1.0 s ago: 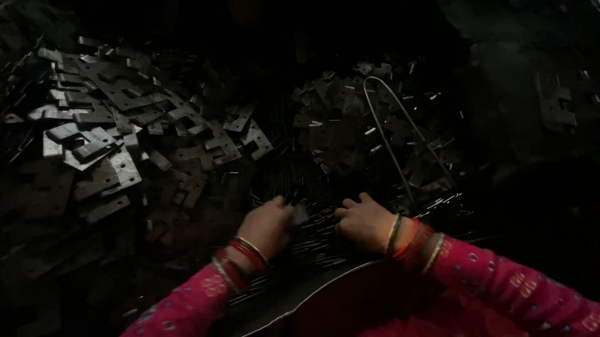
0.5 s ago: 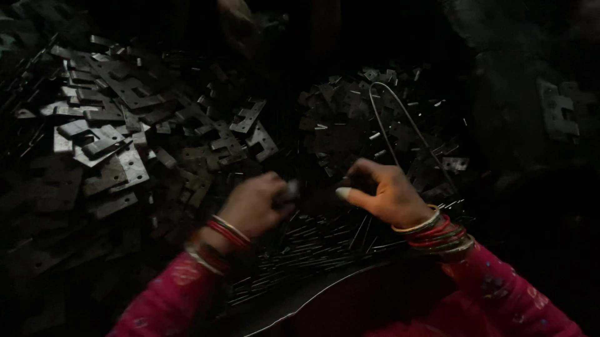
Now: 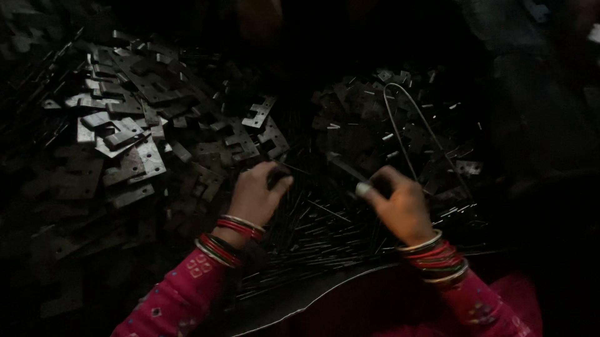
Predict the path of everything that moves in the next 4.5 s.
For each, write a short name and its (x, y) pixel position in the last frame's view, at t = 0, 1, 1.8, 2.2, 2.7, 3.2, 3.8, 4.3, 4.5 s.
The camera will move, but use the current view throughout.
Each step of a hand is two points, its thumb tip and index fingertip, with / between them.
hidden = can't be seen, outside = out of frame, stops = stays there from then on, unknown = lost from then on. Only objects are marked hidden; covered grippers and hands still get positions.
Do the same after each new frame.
notched metal hinge leaf: (278, 175) (283, 191) (317, 197) (323, 193) (524, 49) (548, 57) hidden hidden hidden
notched metal hinge leaf: (350, 171) (336, 173) (324, 197) (331, 193) (533, 47) (555, 58) hidden hidden hidden
notched metal hinge leaf: hidden hidden hidden hidden (219, 141) (313, 218) (299, 173) (293, 146) (270, 161)
left hand: (292, 179)/(283, 176) (288, 171)/(305, 176) (284, 219)/(275, 218) (265, 229)/(269, 218) (208, 157)/(212, 148) (314, 240)/(329, 213) (290, 181)/(290, 173) (296, 158)/(290, 145) (285, 146)/(288, 151)
right hand: (360, 190)/(369, 185) (355, 193)/(350, 187) (332, 209)/(329, 198) (334, 208)/(329, 198) (543, 48)/(558, 38) (358, 178)/(373, 169) (348, 150)/(345, 113) (357, 155)/(358, 151) (361, 140)/(367, 137)

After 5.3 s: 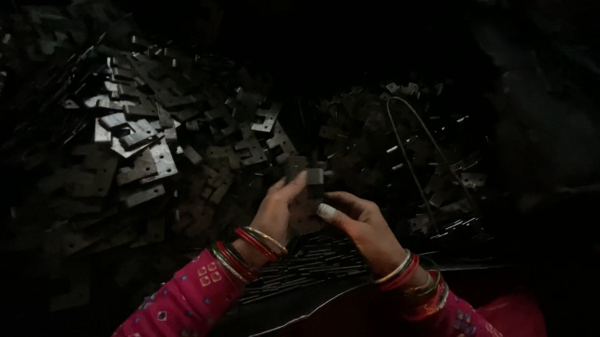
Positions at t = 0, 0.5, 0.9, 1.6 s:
notched metal hinge leaf: (303, 194) (321, 189) (507, 99) (589, 131)
notched metal hinge leaf: (308, 197) (327, 191) (515, 101) (593, 132)
thin metal hinge pin: (322, 192) (340, 186) hidden hidden
notched metal hinge leaf: hidden hidden (284, 163) (271, 188)
left hand: (300, 168)/(321, 173) (274, 234)/(278, 230) (259, 162)/(261, 153) (278, 172)/(278, 161)
right hand: (325, 208)/(320, 199) (339, 199)/(334, 194) (537, 130)/(537, 124) (356, 160)/(377, 158)

